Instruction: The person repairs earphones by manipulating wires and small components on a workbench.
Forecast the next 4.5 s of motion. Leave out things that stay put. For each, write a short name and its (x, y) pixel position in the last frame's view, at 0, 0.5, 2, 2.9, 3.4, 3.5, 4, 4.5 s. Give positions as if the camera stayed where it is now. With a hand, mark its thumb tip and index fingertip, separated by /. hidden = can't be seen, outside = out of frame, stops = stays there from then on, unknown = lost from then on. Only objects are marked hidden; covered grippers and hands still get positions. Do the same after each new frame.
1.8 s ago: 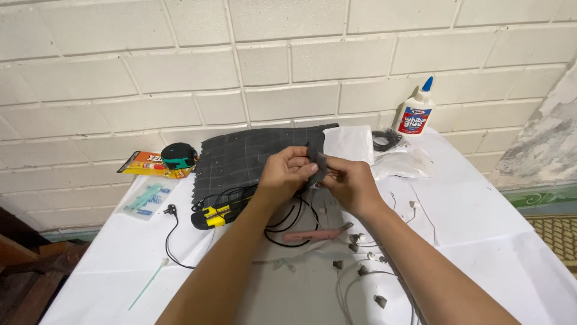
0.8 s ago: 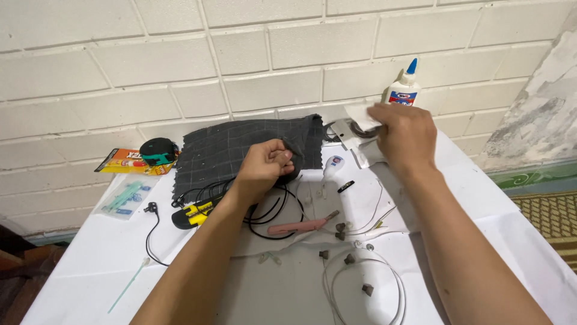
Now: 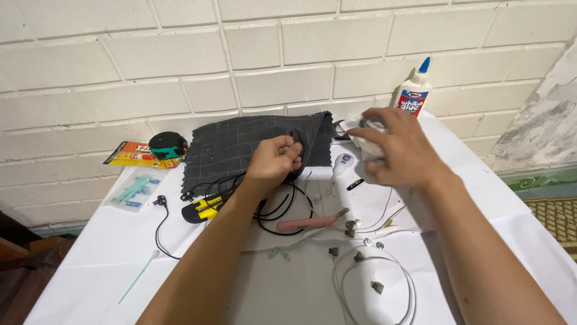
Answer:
white plastic pouch: (368, 143) (386, 157) stops
left hand: (299, 146)/(299, 148) (299, 146)/(300, 147) (301, 149)/(303, 151) (301, 151)/(304, 154) (302, 148)/(307, 155) (303, 152)/(306, 156) (302, 155)/(306, 157) (286, 146)/(290, 145)
right hand: (370, 166)/(351, 132) (342, 155)/(332, 147) (347, 158)/(354, 154) (350, 146)/(359, 142) (316, 158)/(316, 145) (317, 157)/(318, 149) (317, 161)/(315, 154) (320, 158)/(317, 151)

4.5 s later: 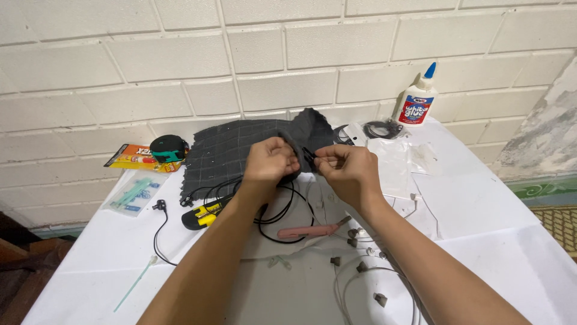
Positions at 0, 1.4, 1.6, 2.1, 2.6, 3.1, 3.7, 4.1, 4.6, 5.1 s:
left hand: (287, 151)/(291, 149) (300, 157)/(297, 154) (302, 167)/(300, 157) (308, 165)/(308, 156) (301, 172)/(305, 167) (289, 154)/(300, 147) (298, 152)/(296, 157) (281, 136)/(286, 138) (298, 150)/(298, 148) (289, 139)/(295, 142)
right hand: (322, 163)/(318, 156) (314, 152)/(301, 135) (312, 149)/(300, 141) (316, 160)/(315, 144) (311, 163)/(307, 154) (312, 155)/(312, 147) (313, 159)/(308, 153) (315, 153)/(313, 151) (310, 161)/(309, 167) (310, 153)/(309, 154)

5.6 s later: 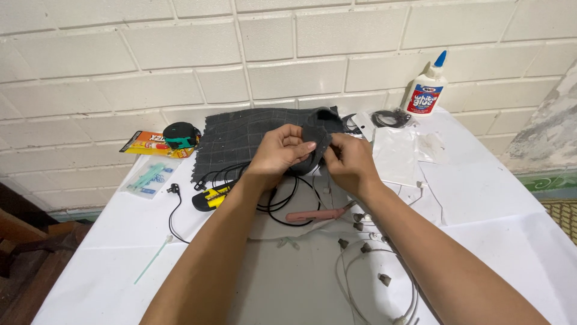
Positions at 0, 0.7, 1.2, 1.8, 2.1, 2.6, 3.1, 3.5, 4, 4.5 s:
left hand: (316, 144)/(309, 138) (311, 139)/(312, 137) (312, 142)/(312, 137) (312, 145)/(313, 140) (311, 146)/(308, 141) (313, 147)/(311, 140) (314, 141)/(315, 139) (309, 132)/(306, 141) (312, 140)/(316, 135) (314, 140)/(314, 142)
right hand: (327, 148)/(327, 157) (314, 153)/(312, 148) (318, 153)/(316, 156) (319, 147)/(317, 154) (320, 148)/(318, 155) (321, 146)/(316, 143) (318, 155)/(315, 151) (317, 153)/(314, 150) (314, 147)/(315, 138) (323, 143)/(322, 134)

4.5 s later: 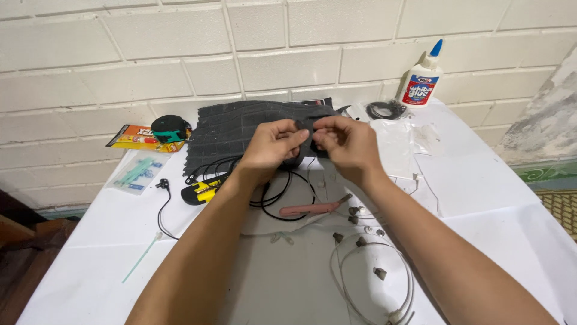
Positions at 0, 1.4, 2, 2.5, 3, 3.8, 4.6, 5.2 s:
dark grey checked cloth: (248, 131) (261, 137) stops
pink craft knife: (311, 209) (313, 169) (311, 174) (311, 173) (312, 178) (311, 172) (313, 179) (306, 170)
small black earphone remote casing: hidden (331, 160) (327, 170) (326, 170) (324, 172) (324, 173) (323, 170) (321, 175)
left hand: (307, 132)/(307, 134) (298, 184)/(313, 171) (297, 184)/(312, 179) (297, 184)/(312, 177) (293, 190)/(312, 181) (285, 182)/(306, 173) (286, 185)/(308, 181) (280, 179)/(299, 175)
right hand: (317, 136)/(316, 126) (341, 179)/(341, 158) (324, 189)/(334, 139) (323, 187)/(330, 145) (324, 185)/(317, 158) (317, 189)/(330, 136) (316, 190)/(327, 139) (316, 193)/(323, 145)

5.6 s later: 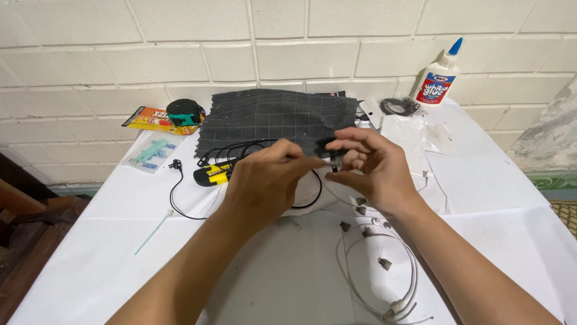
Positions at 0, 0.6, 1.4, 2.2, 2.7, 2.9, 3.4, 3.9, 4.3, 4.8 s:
left hand: (299, 166)/(313, 169) (301, 166)/(317, 163) (304, 166)/(321, 161) (306, 171)/(319, 164) (304, 168)/(318, 162) (300, 163)/(314, 156) (297, 171)/(322, 162) (296, 169)/(322, 168) (303, 171)/(321, 171) (309, 170)/(319, 173)
right hand: (328, 179)/(337, 135) (329, 180)/(335, 137) (328, 182)/(333, 140) (329, 179)/(336, 136) (328, 179)/(336, 135) (328, 181)/(336, 135) (330, 174)/(340, 132) (330, 175)/(335, 138) (326, 175)/(329, 141) (328, 173)/(324, 153)

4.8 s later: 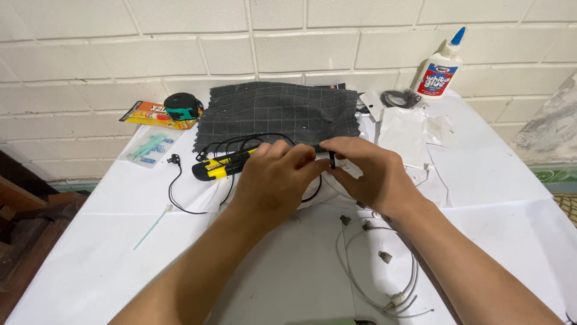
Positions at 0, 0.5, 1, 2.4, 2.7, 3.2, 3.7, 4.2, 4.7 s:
pink craft knife: (314, 154) (314, 150) (314, 146) (326, 137) (332, 139) (332, 147) (321, 141) (314, 162) (308, 180)
small black earphone remote casing: (332, 160) (342, 164) (332, 141) (337, 142) (343, 142) (352, 143) (358, 214) (356, 203) (354, 191)
left hand: (309, 164)/(318, 166) (310, 176)/(322, 168) (298, 157)/(316, 147) (298, 162)/(327, 143) (302, 164)/(332, 140) (309, 166)/(333, 139) (302, 160)/(318, 140) (307, 176)/(314, 167) (305, 178)/(308, 172)
right hand: (327, 167)/(323, 146) (327, 171)/(322, 141) (342, 147)/(345, 132) (341, 152)/(340, 122) (346, 152)/(344, 117) (355, 155)/(352, 117) (340, 150)/(337, 120) (347, 225)/(356, 216) (360, 206)/(359, 196)

